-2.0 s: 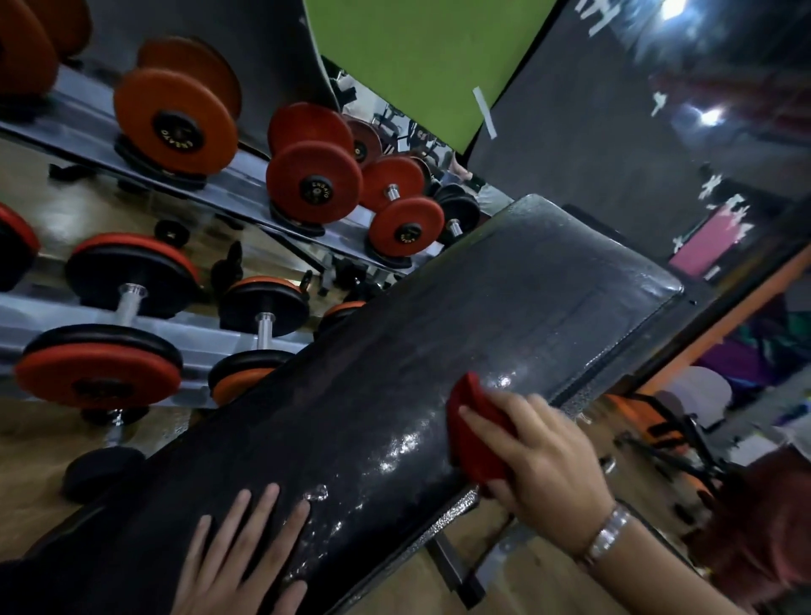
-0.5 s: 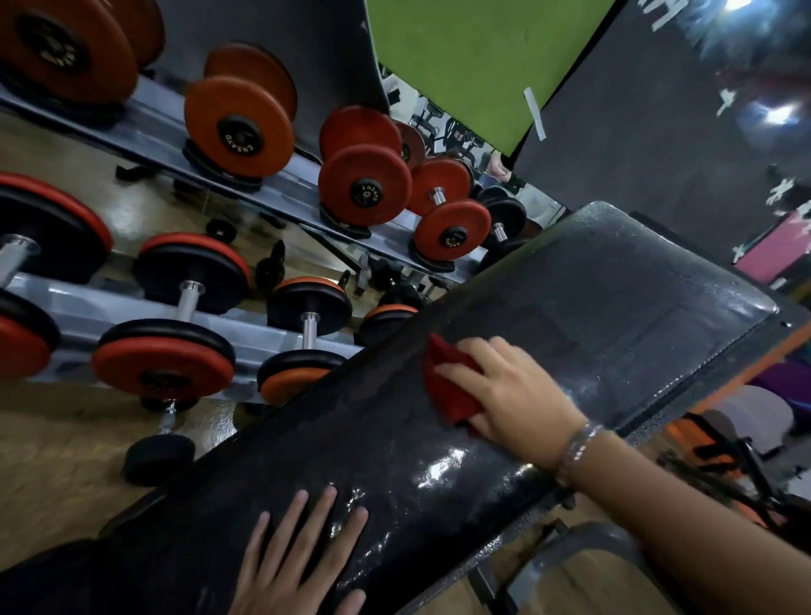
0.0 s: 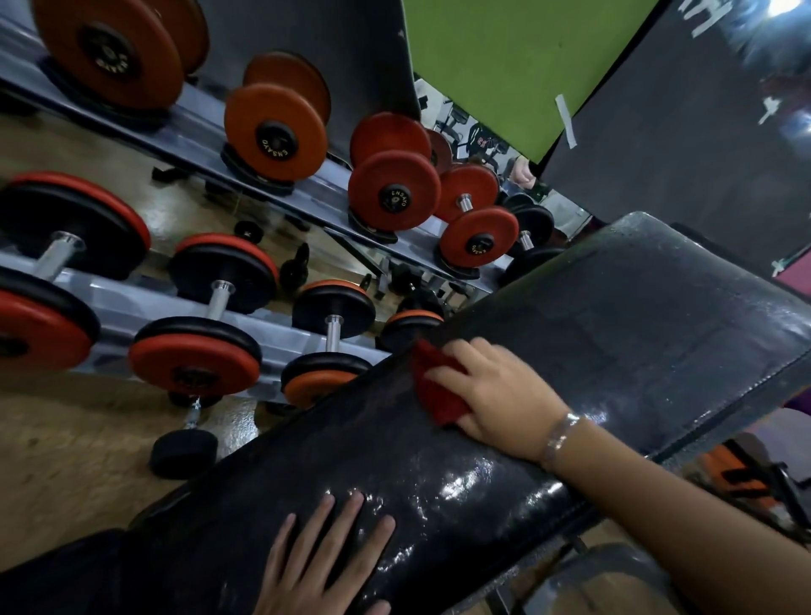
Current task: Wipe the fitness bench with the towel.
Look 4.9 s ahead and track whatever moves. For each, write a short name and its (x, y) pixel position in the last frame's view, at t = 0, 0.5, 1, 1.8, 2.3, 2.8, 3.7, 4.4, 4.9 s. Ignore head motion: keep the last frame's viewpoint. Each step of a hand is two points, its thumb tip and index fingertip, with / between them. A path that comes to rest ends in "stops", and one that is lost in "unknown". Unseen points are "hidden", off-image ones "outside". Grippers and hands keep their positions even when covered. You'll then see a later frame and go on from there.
red towel: (436, 385) (415, 330) (396, 481) outside (679, 359) (652, 335) (660, 366) (570, 302) (525, 299)
left hand: (390, 597)/(387, 521) (372, 588)/(388, 533) (275, 519)/(283, 473) (320, 542)/(335, 489) unknown
right hand: (457, 415)/(437, 376) (417, 343)/(423, 318) (415, 516)/(400, 458) outside (685, 392)/(674, 342) (655, 370)/(646, 328) (671, 397)/(652, 351) (589, 332)/(570, 296) (540, 322)/(522, 294)

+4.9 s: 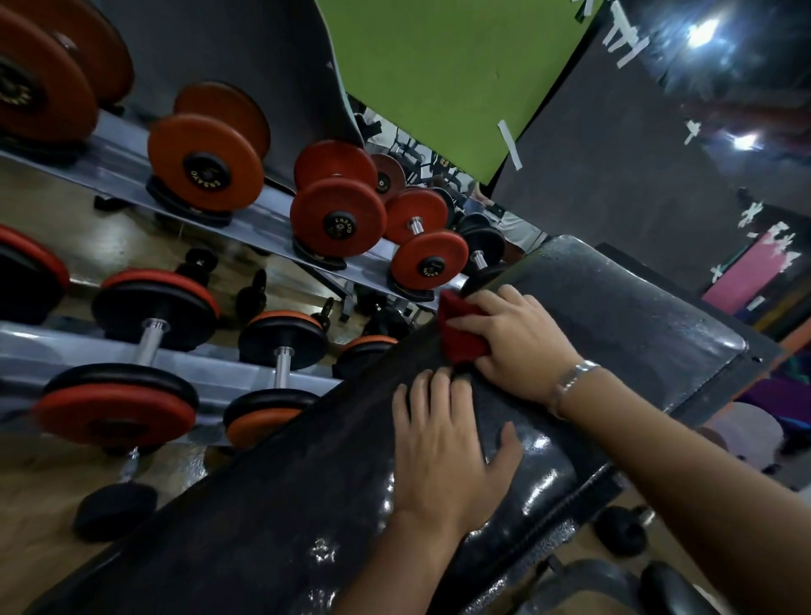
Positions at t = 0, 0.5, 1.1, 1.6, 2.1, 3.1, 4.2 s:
red towel: (457, 330) (414, 320) (467, 314) (571, 392) (657, 397) (670, 345) (537, 269)
left hand: (505, 424)/(463, 393) (501, 426)/(465, 385) (495, 427)/(463, 393) (477, 426)/(464, 388) (556, 414)/(539, 364) (576, 427)/(556, 375) (522, 350)/(498, 306)
right hand: (472, 353)/(455, 324) (416, 332)/(412, 318) (472, 334)/(468, 314) (595, 430)/(565, 370) (681, 437)/(648, 367) (702, 379)/(654, 336) (542, 294)/(538, 276)

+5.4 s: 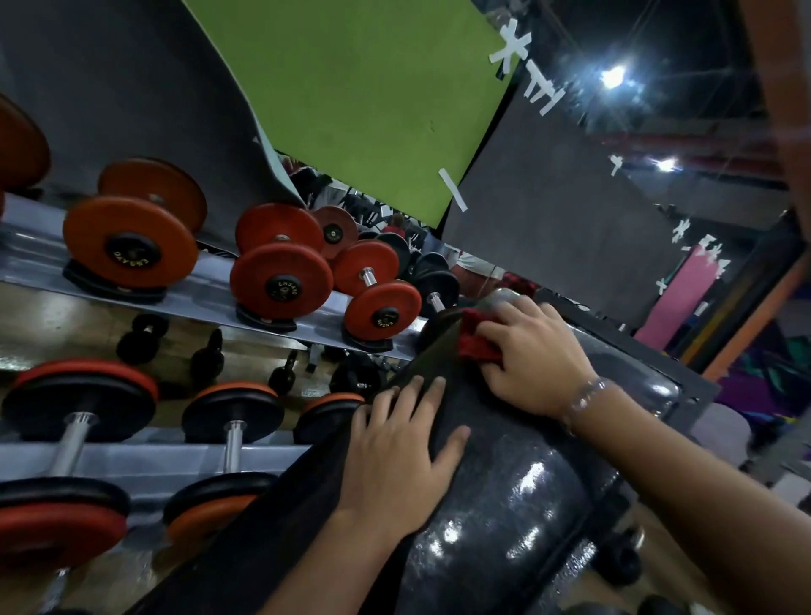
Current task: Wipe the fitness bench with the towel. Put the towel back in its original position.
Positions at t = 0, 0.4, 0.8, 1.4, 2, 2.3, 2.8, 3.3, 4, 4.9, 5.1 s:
red towel: (476, 339) (605, 355) (631, 378) (603, 320) (539, 335) (529, 297) (510, 280) (492, 270) (450, 426) outside outside
left hand: (464, 426)/(439, 372) (473, 407)/(447, 370) (515, 409)/(486, 354) (517, 411)/(483, 356) (514, 410)/(483, 356) (511, 410)/(480, 361) (510, 410)/(479, 361) (507, 409)/(479, 357) (386, 484)/(395, 455) outside outside
right hand: (482, 363)/(477, 347) (611, 384)/(603, 355) (643, 411)/(624, 367) (598, 324)/(597, 334) (554, 361)/(530, 329) (527, 314)/(522, 293) (511, 294)/(495, 279) (488, 275)/(501, 282) (414, 373)/(413, 367) outside outside

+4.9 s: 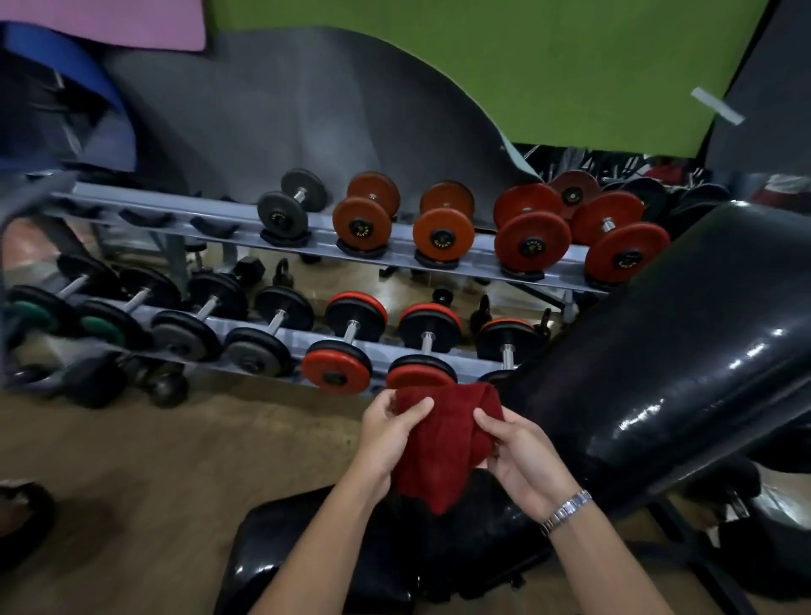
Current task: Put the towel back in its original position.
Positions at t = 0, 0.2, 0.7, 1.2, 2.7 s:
red towel: (442, 441) (452, 448) (423, 455) (420, 425) (423, 375)
left hand: (434, 401)/(422, 396) (438, 410)/(419, 401) (419, 434)/(432, 424) (389, 404)/(399, 393) (392, 334)/(390, 327)
right hand: (475, 412)/(459, 402) (463, 422)/(456, 418) (453, 417)/(446, 414) (467, 378)/(460, 370) (466, 347)/(465, 348)

